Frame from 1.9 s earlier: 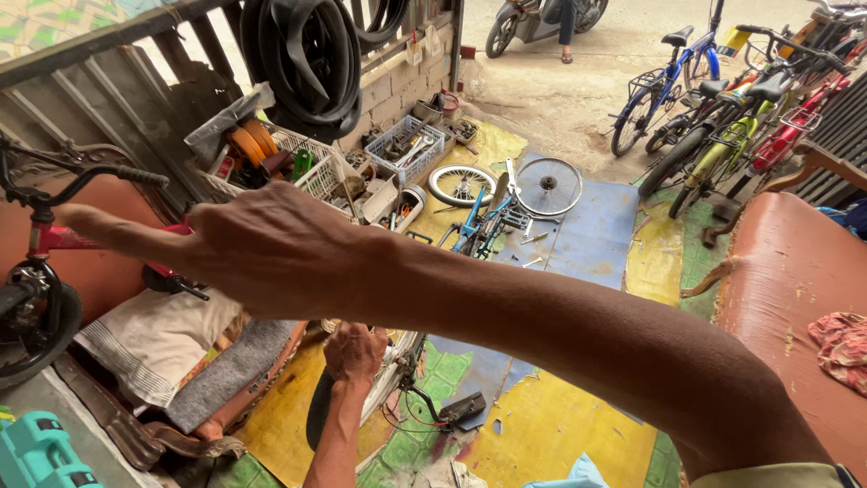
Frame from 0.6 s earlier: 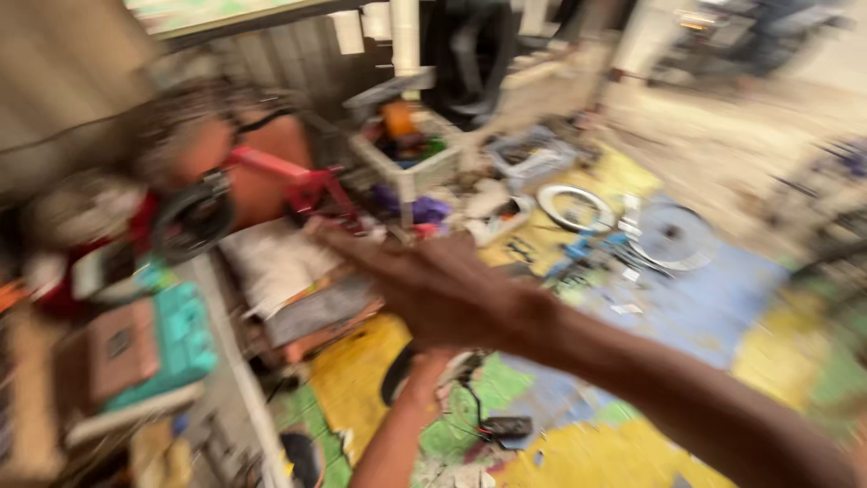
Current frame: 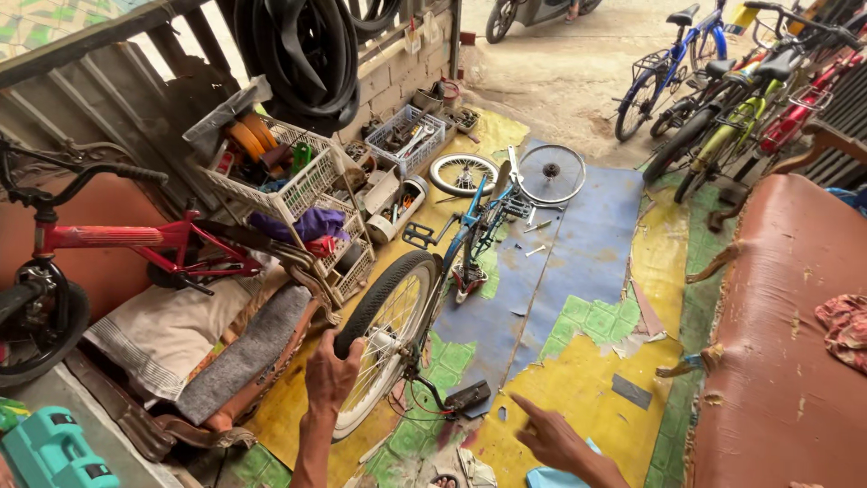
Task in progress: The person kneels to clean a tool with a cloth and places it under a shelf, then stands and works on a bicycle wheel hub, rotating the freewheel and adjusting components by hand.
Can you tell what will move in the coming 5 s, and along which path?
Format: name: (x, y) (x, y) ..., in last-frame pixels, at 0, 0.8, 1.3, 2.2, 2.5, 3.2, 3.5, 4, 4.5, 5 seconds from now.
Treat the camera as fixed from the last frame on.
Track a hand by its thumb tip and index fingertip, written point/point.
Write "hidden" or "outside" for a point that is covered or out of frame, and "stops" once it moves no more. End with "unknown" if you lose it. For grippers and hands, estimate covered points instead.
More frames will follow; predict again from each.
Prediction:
left hand: (359, 339)/(345, 339) (359, 334)/(342, 340) (370, 316)/(350, 324) (375, 312)/(355, 318) (375, 312)/(352, 322) (371, 317)/(350, 325) (353, 295)/(346, 317) (362, 293)/(370, 322) (335, 340)/(342, 341) (377, 315)/(356, 304)
right hand: (516, 434)/(510, 387) (549, 473)/(553, 437) (563, 480)/(571, 452) outside/(568, 474) (559, 482)/(568, 461) (570, 478)/(577, 455) (559, 467)/(565, 445) outside/(573, 467) (546, 487)/(553, 462) (541, 476)/(545, 449)

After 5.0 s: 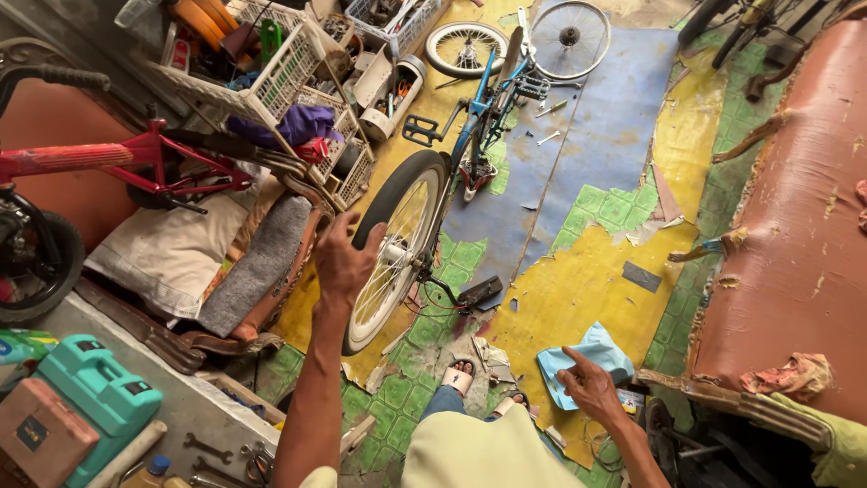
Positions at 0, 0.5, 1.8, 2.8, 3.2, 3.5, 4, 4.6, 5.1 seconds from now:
left hand: (383, 230)/(358, 218) (387, 216)/(379, 189) (398, 205)/(373, 203) (586, 262)/(577, 225) (712, 404)/(724, 372) (768, 477)/(790, 458) outside outside (588, 390)/(584, 385)
right hand: (558, 370)/(563, 344) (585, 407)/(596, 382) (573, 360)/(583, 335) outside outside outside outside outside (545, 446)/(540, 444)

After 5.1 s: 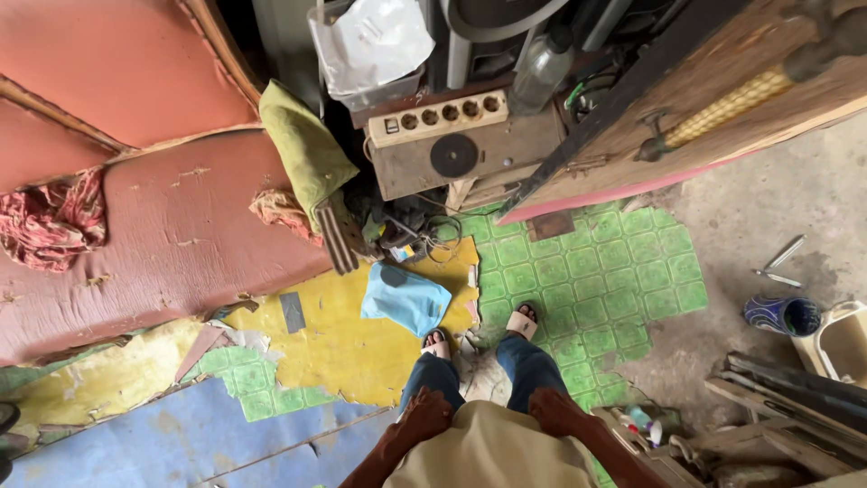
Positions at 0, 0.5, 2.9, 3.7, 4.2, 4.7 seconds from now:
wooden door with green back: (704, 115) (704, 115) (704, 115) (559, 250) (557, 289) (557, 289)
flat brown wedge pieces: (549, 225) (549, 225) (599, 335) (568, 337) stops
left hand: (455, 410)/(452, 412) (466, 427)/(465, 427) unknown
right hand: (526, 407)/(528, 408) (557, 422)/(560, 424) (608, 304)/(625, 303) (521, 247)/(523, 246) (464, 278)/(464, 262) (424, 301)/(430, 289)

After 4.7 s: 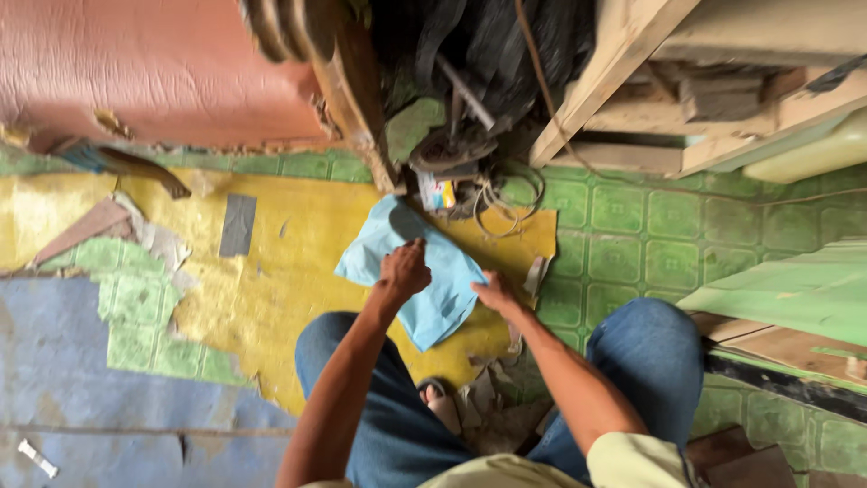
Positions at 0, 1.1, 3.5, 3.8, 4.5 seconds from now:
light blue cloth bag: (417, 278) (509, 218) (535, 291) (543, 294) (550, 296)
angle grinder with wrapped cord: hidden hidden hidden outside (760, 320)
left hand: (436, 272)/(426, 238) (499, 203)/(505, 204) (553, 275)/(544, 268) (549, 292)/(535, 278) (550, 283)/(542, 278)
right hand: (449, 276)/(462, 264) (562, 215)/(510, 209) unknown

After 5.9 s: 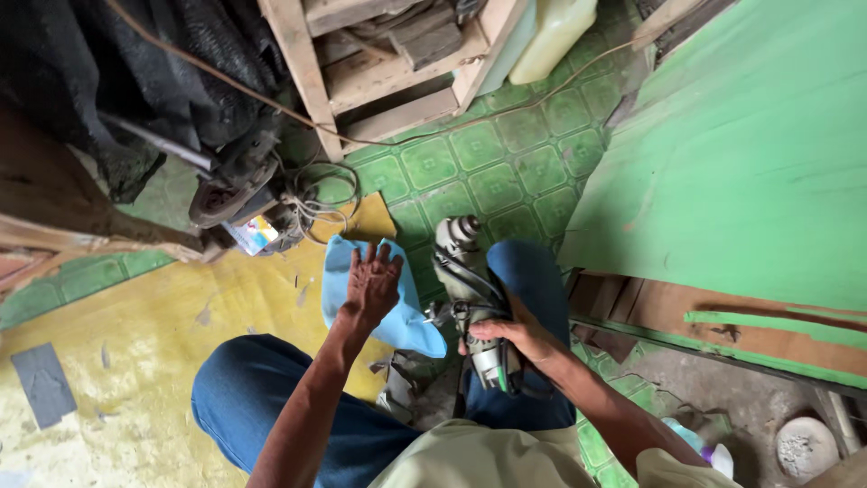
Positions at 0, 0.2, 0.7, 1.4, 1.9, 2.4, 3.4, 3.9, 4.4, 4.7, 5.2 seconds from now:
light blue cloth bag: (381, 298) (383, 305) (376, 305) (376, 299) (384, 296) (365, 286) (368, 294) (380, 293) (379, 292) (385, 289) (362, 299)
angle grinder with wrapped cord: (477, 301) (468, 298) (466, 314) (438, 340) (439, 323) (442, 334) (430, 322) (424, 332) hidden hidden hidden
left hand: (391, 275)/(399, 257) (391, 254)/(393, 244) (427, 246)/(428, 236) (434, 265)/(437, 256) (362, 277)/(364, 264) (413, 296)/(414, 281) (402, 315)/(395, 306) (412, 327)/(404, 312) (407, 306)/(405, 297) (429, 290)/(420, 278) (380, 275)/(381, 281)
right hand: (474, 330)/(461, 308) (470, 336)/(460, 275) (477, 355)/(470, 282) (428, 325)/(426, 341) (429, 312)/(425, 326) (406, 328)/(415, 327) (409, 296)/(410, 307) (395, 306)/(400, 309) (396, 309)/(396, 307) (393, 312)/(397, 319) (367, 286)/(374, 293)

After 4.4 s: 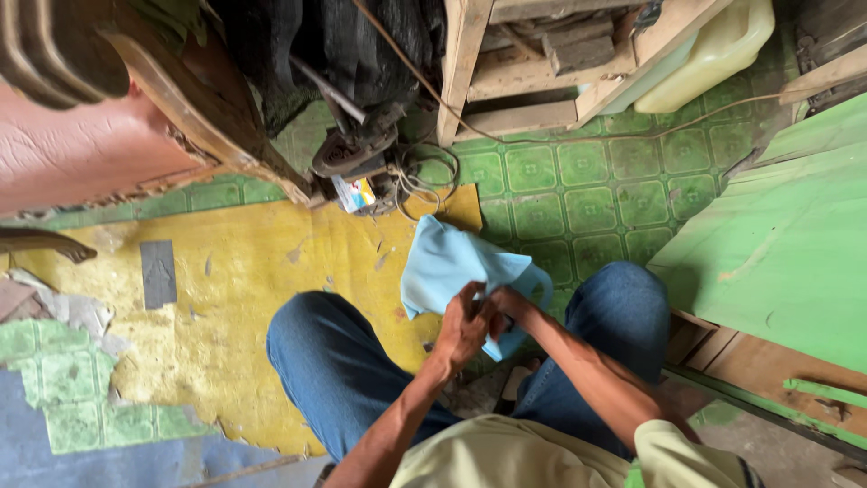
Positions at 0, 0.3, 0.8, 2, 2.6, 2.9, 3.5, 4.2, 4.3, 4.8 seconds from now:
light blue cloth bag: (463, 275) (468, 274) (451, 276) (424, 280) (432, 271) (434, 276) (437, 280) (426, 261) (431, 261) (425, 252)
left hand: (488, 295)/(486, 287) (510, 287)/(503, 274) (474, 258)/(473, 264) (424, 246)/(432, 246) (487, 285)/(490, 283) (500, 297)/(502, 295) (499, 298)/(496, 287) (420, 241)/(432, 246) (420, 240)/(433, 244) (444, 236)/(441, 246)
right hand: (469, 297)/(468, 295) (466, 299)/(466, 307) (451, 267)/(453, 276) (447, 301)/(462, 276) (448, 289)/(445, 285) (455, 296)/(453, 294) (456, 300)/(453, 301) (474, 258)/(487, 241) (493, 252)/(503, 248) (449, 242)/(442, 245)

